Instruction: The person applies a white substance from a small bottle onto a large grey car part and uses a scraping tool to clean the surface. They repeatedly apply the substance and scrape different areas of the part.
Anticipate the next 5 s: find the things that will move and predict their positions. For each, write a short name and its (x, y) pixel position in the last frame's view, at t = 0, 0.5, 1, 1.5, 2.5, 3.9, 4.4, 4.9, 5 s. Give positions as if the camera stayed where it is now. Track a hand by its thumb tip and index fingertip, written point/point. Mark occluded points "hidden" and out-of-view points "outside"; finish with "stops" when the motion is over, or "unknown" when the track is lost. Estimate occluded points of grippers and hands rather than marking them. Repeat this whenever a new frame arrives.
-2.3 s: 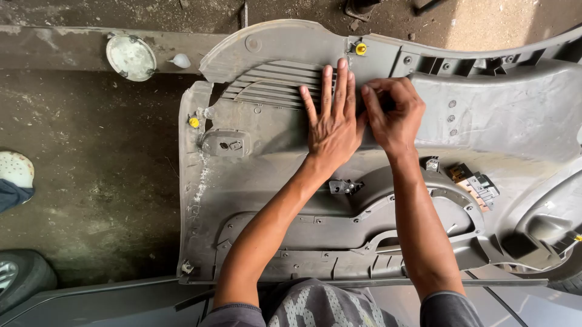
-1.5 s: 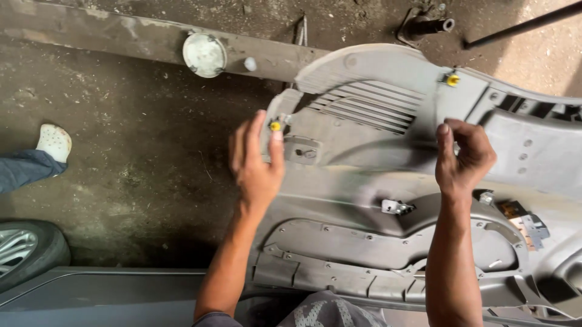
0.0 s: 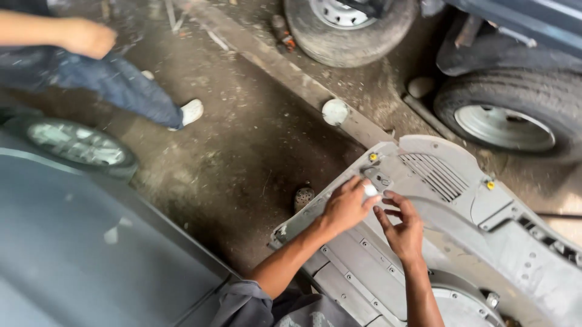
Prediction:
small white glue bottle: (370, 191) (382, 222) (393, 229) (399, 230) (476, 199) (486, 192) stops
left hand: (377, 195)/(367, 180) (389, 235)/(375, 222) (397, 245)/(386, 233) (403, 245)/(396, 228) (453, 215)/(460, 195) (447, 219)/(454, 200) stops
right hand: (378, 207)/(388, 191) (379, 233)/(387, 219) (388, 240)/(395, 228) (394, 243)/(402, 228) (475, 199)/(470, 201) (493, 188)/(483, 191) stops

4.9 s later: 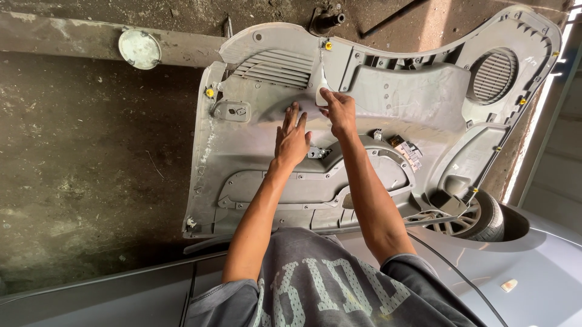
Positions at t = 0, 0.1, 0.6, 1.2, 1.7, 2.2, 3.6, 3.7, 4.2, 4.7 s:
small white glue bottle: (322, 92) (322, 92) (324, 95) (327, 96) (337, 103) (331, 124) (189, 173) (185, 173) (144, 110) (156, 20)
left hand: (309, 135)/(305, 113) (309, 135)/(305, 113) (309, 135)/(304, 113) (310, 136)/(305, 115) (309, 137)/(305, 117) (316, 153)/(310, 134) (184, 178)/(191, 159) (181, 177)/(186, 159) (141, 115)/(148, 97) (85, 40)/(89, 25)
right hand: (323, 88)/(320, 94) (323, 89)/(321, 94) (325, 91)/(320, 98) (329, 92)/(324, 99) (334, 109)/(333, 105) (325, 131)/(329, 125) (190, 176)/(201, 170) (189, 171)/(200, 163) (149, 117)/(165, 111) (162, 30)/(170, 27)

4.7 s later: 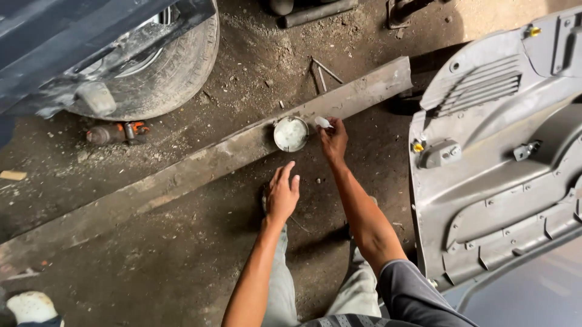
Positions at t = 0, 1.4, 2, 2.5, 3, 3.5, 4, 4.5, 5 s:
small white glue bottle: (322, 123) (311, 109) stops
round dish of white powder: (291, 134) (291, 165) (296, 171) (295, 169) (293, 166) (293, 163) (287, 160) (273, 132) (283, 123)
left hand: (297, 176)/(292, 161) (273, 167)/(270, 160) (277, 171)/(275, 163) (278, 167)/(277, 158) (278, 164)/(274, 154) (277, 163)/(275, 152) (271, 158)/(269, 151) (256, 138)/(252, 133) (260, 141)/(245, 134)
right hand: (321, 127)/(326, 120) (293, 160)/(292, 152) (304, 157)/(298, 148) (301, 165)/(290, 155) (304, 166)/(297, 147) (310, 159)/(306, 152) (305, 151)/(306, 149) (327, 147)/(320, 153) (361, 155)/(353, 158)

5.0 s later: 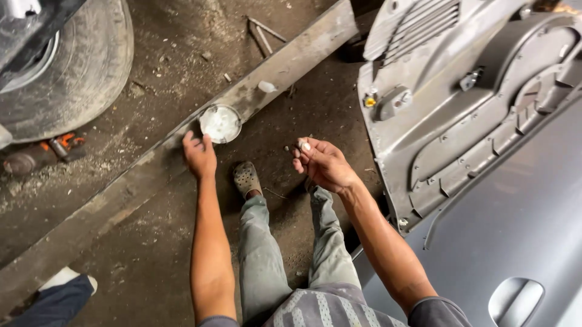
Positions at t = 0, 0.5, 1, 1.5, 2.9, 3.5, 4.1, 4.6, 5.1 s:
left hand: (208, 135)/(190, 131) (292, 96)/(284, 92) (346, 48)/(336, 70) (351, 50)/(339, 72) (345, 66)/(343, 82) (343, 53)/(332, 87) stops
right hand: (306, 143)/(298, 147) (399, 116)/(389, 121) (420, 96)/(412, 102) (399, 75)/(392, 82) (343, 32)/(342, 19) (365, 62)/(367, 56) (359, 65)/(359, 60) stops

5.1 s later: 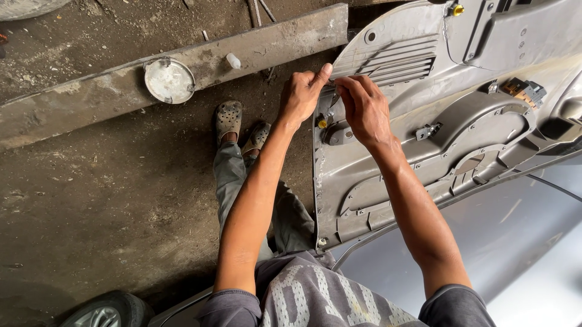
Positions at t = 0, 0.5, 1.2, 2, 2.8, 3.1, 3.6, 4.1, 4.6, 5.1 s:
left hand: (329, 68)/(312, 97) (332, 67)/(318, 95) (330, 66)/(324, 91) (337, 71)/(330, 94) (337, 72)/(331, 97) (337, 73)/(331, 95) (336, 71)/(330, 96) (335, 72)/(328, 97) (332, 70)/(328, 96) (337, 69)/(317, 78)
right hand: (338, 91)/(339, 82) (329, 111)/(335, 83) (335, 110)/(341, 84) (342, 102)/(353, 83) (345, 89)/(359, 87) (351, 88)/(358, 85) (348, 89)/(357, 86) (318, 116)/(353, 93) (317, 110)/(341, 96) (314, 110)/(339, 97)

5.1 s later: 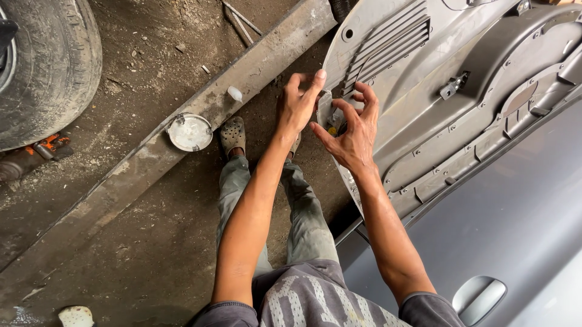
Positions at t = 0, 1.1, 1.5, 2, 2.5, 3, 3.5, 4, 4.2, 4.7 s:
small white glue bottle: (235, 94) (231, 94) (284, 189) (339, 134) (347, 140) (345, 140) (344, 139) (343, 138) (345, 138) (356, 147)
left hand: (322, 75)/(311, 82) (323, 77)/(308, 78) (321, 79)/(307, 80) (313, 80)/(296, 81) stops
right hand: (313, 126)/(333, 104) (228, 99)/(230, 86) (282, 195)/(283, 180) (334, 143)/(341, 131) (342, 140)/(352, 137) (339, 142)/(349, 138) (338, 141)/(348, 139) (336, 140)/(347, 137) (339, 141)/(349, 138) (352, 156)/(359, 145)

